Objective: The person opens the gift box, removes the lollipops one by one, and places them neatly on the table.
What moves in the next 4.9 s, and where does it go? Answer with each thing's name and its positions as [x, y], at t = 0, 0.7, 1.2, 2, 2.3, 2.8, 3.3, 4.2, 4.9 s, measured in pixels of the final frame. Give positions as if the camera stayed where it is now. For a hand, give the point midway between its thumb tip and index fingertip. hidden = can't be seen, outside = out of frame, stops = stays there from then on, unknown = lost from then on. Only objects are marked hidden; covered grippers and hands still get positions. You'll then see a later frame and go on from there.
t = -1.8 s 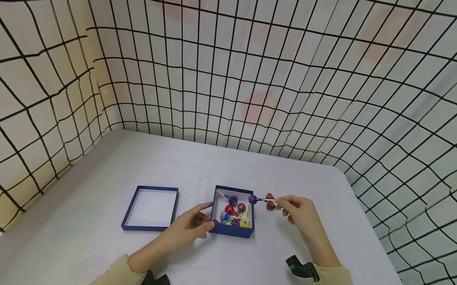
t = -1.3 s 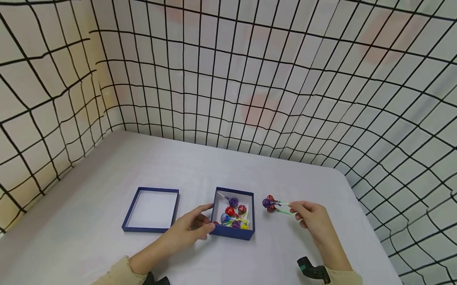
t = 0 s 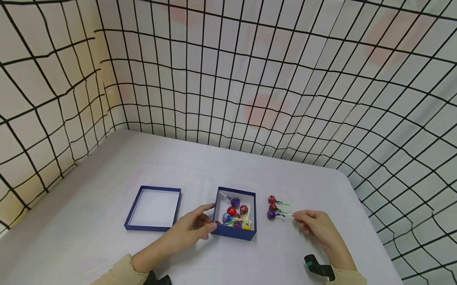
right hand: [295, 215] [296, 221] [296, 223] [297, 222] [295, 218] [287, 217] [270, 212] [249, 217] [246, 223]

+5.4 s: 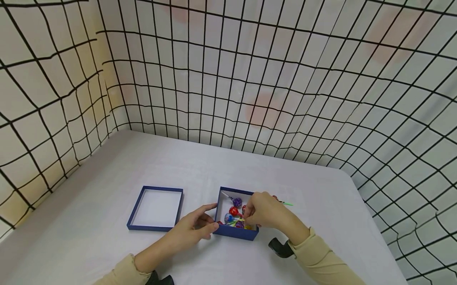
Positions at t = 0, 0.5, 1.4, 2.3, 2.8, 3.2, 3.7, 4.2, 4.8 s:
blue lollipop with yellow stick: [230, 219] [230, 218] [232, 212] [250, 211] [262, 214] [269, 214] [275, 217] [277, 223] [277, 225]
right hand: [249, 222] [249, 221] [252, 215] [271, 216] [280, 218] [288, 219] [293, 222] [294, 226] [294, 228]

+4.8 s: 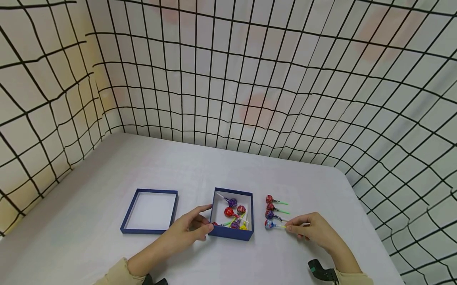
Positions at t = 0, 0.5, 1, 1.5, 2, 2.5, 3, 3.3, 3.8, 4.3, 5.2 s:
right hand: [289, 227] [289, 228] [289, 228] [289, 227] [291, 223] [276, 211] [254, 210] [249, 212] [245, 217] [245, 220] [244, 222]

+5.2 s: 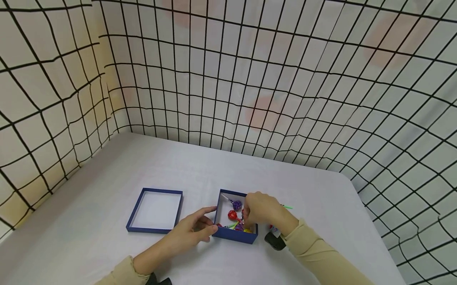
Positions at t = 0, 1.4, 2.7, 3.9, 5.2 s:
bright red lollipop with white stick: [233, 216] [234, 215] [259, 209] [273, 224] [278, 236]
right hand: [249, 224] [251, 215] [276, 214] [290, 228] [293, 240]

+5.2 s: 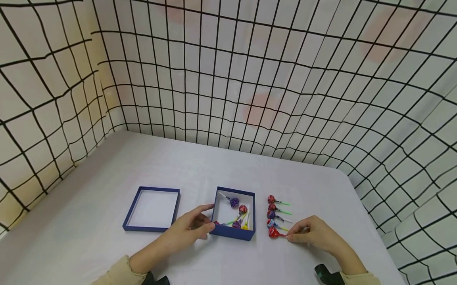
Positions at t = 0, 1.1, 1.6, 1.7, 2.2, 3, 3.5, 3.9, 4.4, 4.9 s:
right hand: [290, 237] [287, 213] [255, 201] [253, 201] [248, 207] [248, 210] [250, 210] [248, 211] [252, 211] [253, 208]

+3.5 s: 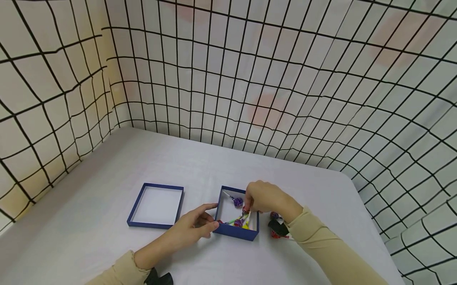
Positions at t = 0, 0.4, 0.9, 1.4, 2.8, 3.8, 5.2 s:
yellow lollipop: [246, 225] [244, 225] [243, 224] [244, 223] [257, 205] [301, 204] [304, 208]
right hand: [253, 210] [252, 211] [256, 211] [257, 208] [277, 198] [319, 205] [319, 211]

